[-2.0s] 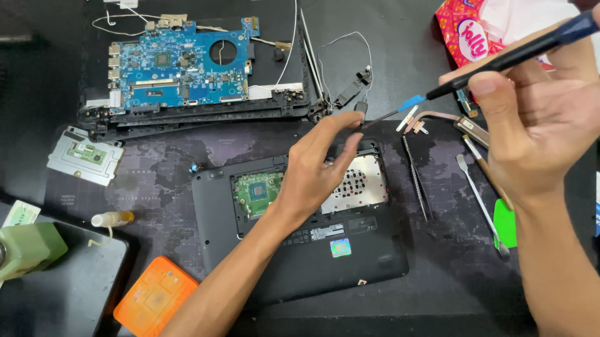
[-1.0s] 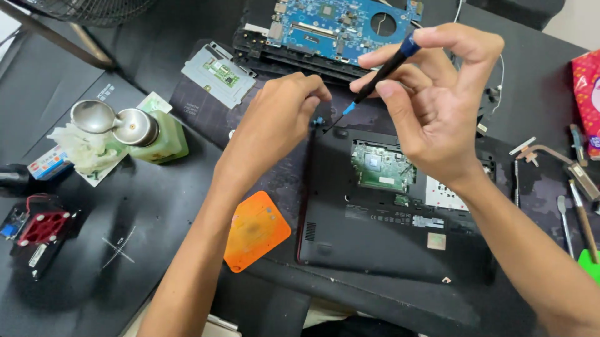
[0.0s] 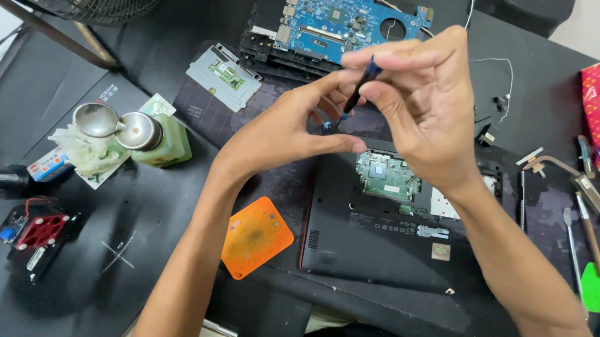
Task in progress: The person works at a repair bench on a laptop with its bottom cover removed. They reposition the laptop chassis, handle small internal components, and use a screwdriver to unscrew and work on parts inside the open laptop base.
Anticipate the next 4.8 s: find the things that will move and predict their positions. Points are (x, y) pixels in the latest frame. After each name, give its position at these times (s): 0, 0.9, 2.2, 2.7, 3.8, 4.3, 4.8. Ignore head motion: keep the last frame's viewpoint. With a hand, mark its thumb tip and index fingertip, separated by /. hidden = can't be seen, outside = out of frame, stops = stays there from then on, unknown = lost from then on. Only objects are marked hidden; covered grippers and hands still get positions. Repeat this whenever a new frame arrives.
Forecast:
black and blue precision screwdriver: (357, 94) (370, 100) (541, 95) (536, 102) (521, 112) (490, 126) (363, 278)
left hand: (361, 150)/(360, 97) (290, 114)/(300, 97) (399, 157)/(405, 139) (408, 154)/(406, 144) (392, 144)/(389, 141) (367, 171)/(363, 161) (297, 241)/(298, 183)
right hand: (369, 89)/(404, 63) (371, 91)/(417, 70) (567, 96)/(599, 75) (571, 103)/(598, 85) (578, 125)/(558, 117) (555, 141)/(530, 134) (374, 267)/(385, 270)

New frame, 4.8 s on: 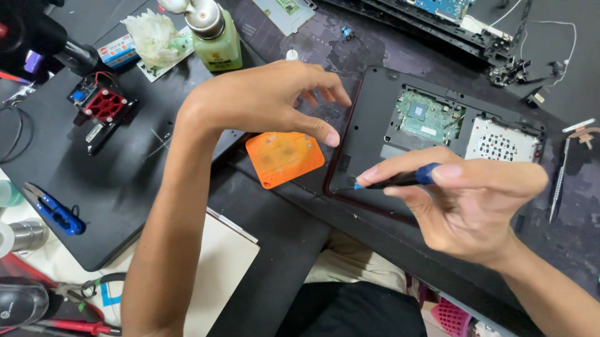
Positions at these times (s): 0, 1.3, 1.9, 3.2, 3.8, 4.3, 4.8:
black and blue precision screwdriver: (394, 181) (379, 206) (370, 214) (542, 163) (454, 283) (406, 243) (510, 115)
black upside-down laptop: (437, 153) (437, 153) (437, 153) (442, 182) (447, 187) (445, 170) (445, 170)
left hand: (336, 143)/(343, 99) (333, 218)/(364, 184) (333, 223)/(363, 188) (384, 224)/(454, 183) (421, 119)/(431, 114) (405, 83)/(417, 68) (342, 53)/(351, 43)
right hand: (404, 180)/(419, 161) (379, 224)/(406, 209) (372, 236)/(382, 222) (529, 167)/(553, 170) (432, 282)/(433, 279) (390, 251)/(380, 243) (468, 119)/(444, 117)

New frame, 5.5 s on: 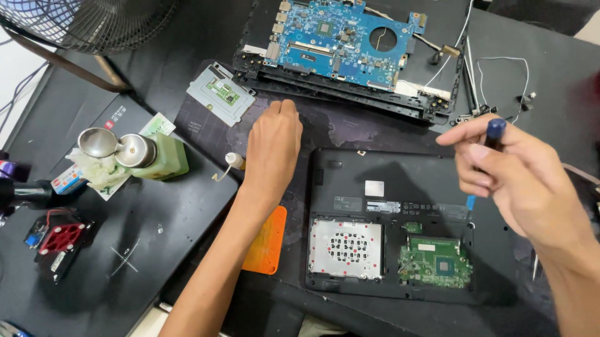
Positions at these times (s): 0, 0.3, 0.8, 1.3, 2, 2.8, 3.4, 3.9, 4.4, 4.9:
black and blue precision screwdriver: (483, 167) (502, 170) (517, 164) (514, 170) (354, 104) (345, 101) (353, 113) (353, 116) (349, 113) (528, 51)
black upside-down laptop: (407, 225) (407, 225) (407, 225) (407, 225) (407, 225) (407, 225) (407, 225) (407, 225) (407, 225) (414, 214)
left hand: (290, 119)/(290, 118) (299, 114)/(295, 111) (364, 151)/(363, 140) (372, 158)/(376, 136) (288, 98)/(333, 109) (286, 97)/(333, 112) (307, 94)/(347, 122) (307, 95)/(348, 124) (325, 139)/(343, 129) (350, 229)/(374, 139)
right hand: (476, 153)/(449, 143) (502, 148)/(490, 116) outside/(579, 201) (580, 185)/(574, 193) (359, 95)/(389, 71) (340, 100)/(378, 66) (356, 99)/(399, 68) (349, 98)/(397, 80) (357, 96)/(386, 77) (521, 82)/(551, 47)

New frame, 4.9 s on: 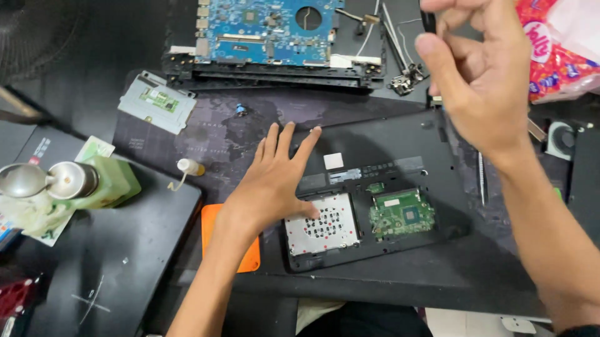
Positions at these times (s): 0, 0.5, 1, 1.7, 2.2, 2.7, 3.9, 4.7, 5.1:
black and blue precision screwdriver: (428, 21) (475, 173) (469, 189) stops
black vented access cover panel: hidden outside outside outside (536, 152) (446, 184) (353, 208) stops
left hand: (317, 218)/(319, 127) (317, 196)/(325, 124) (472, 213)/(493, 170) outside/(597, 191) (519, 174)/(501, 157) (414, 156)/(411, 146) (319, 252)/(303, 203) (286, 245)/(305, 211) (258, 248)/(311, 212)
right hand: (428, 49)/(443, 14) (473, 166)/(476, 148) outside outside outside (508, 244)/(569, 212) (418, 229)/(392, 212) (389, 244)/(381, 220) (386, 262)/(378, 223)

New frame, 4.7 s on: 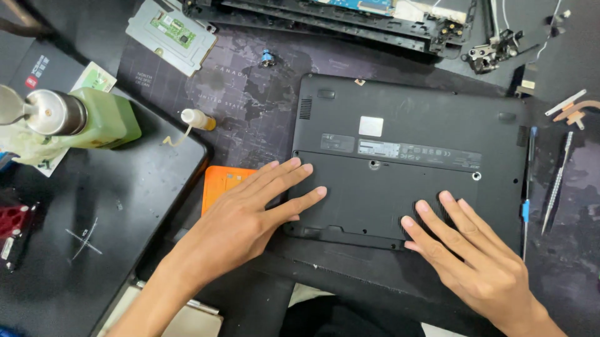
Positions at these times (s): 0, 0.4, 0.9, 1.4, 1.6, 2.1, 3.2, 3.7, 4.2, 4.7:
black vented access cover panel: (380, 199) (376, 197) (375, 192) (378, 201) (380, 202) (379, 206) (368, 198) (365, 199) (371, 201) (373, 198)
left hand: (292, 223)/(321, 190) (260, 219)/(328, 193) (274, 221)/(326, 193) (278, 224)/(324, 203) (279, 223)/(324, 203) (289, 228)/(316, 194) (442, 265)/(485, 188) (439, 258)/(482, 189) (436, 246)/(485, 195) (445, 232)/(478, 186)
right hand: (411, 243)/(409, 216) (402, 260)/(404, 218) (401, 251)/(403, 212) (403, 270)/(365, 232) (381, 268)/(335, 231) (359, 272)/(327, 231) (456, 263)/(489, 218) (450, 257)/(474, 212) (463, 276)/(448, 238) (488, 251)/(484, 225)

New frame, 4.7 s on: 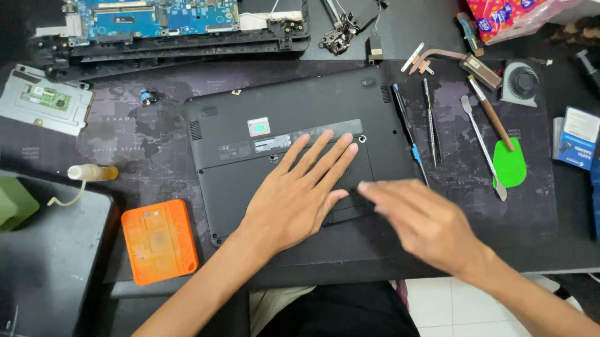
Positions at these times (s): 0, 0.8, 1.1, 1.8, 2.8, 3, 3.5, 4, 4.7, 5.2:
black and blue precision screwdriver: (412, 140) (394, 74) (338, 93) (310, 119) (308, 119) (323, 78) (388, 77) (371, 65) (304, 194) (313, 203)
small blue magnetic screw holder: (147, 96) (197, 95) (217, 94) (272, 129) hidden hidden hidden (239, 129) (207, 145) (207, 145)
left hand: (345, 197)/(354, 150) (148, 123)/(142, 88) (204, 106)/(202, 86) (271, 138)/(275, 119) (263, 131)/(269, 131) (252, 126)/(258, 124) (254, 132)/(256, 127) (251, 135)/(258, 119) (235, 237)/(256, 185) (278, 272)/(289, 215)
right hand: (385, 201)/(370, 180) (390, 93)/(385, 62) (308, 106)/(302, 86) (284, 136)/(287, 118) (290, 139)/(278, 111) (319, 96)/(301, 68) (401, 69)/(429, 49) (383, 66)/(382, 54) (302, 209)/(304, 188) (310, 229)/(320, 203)

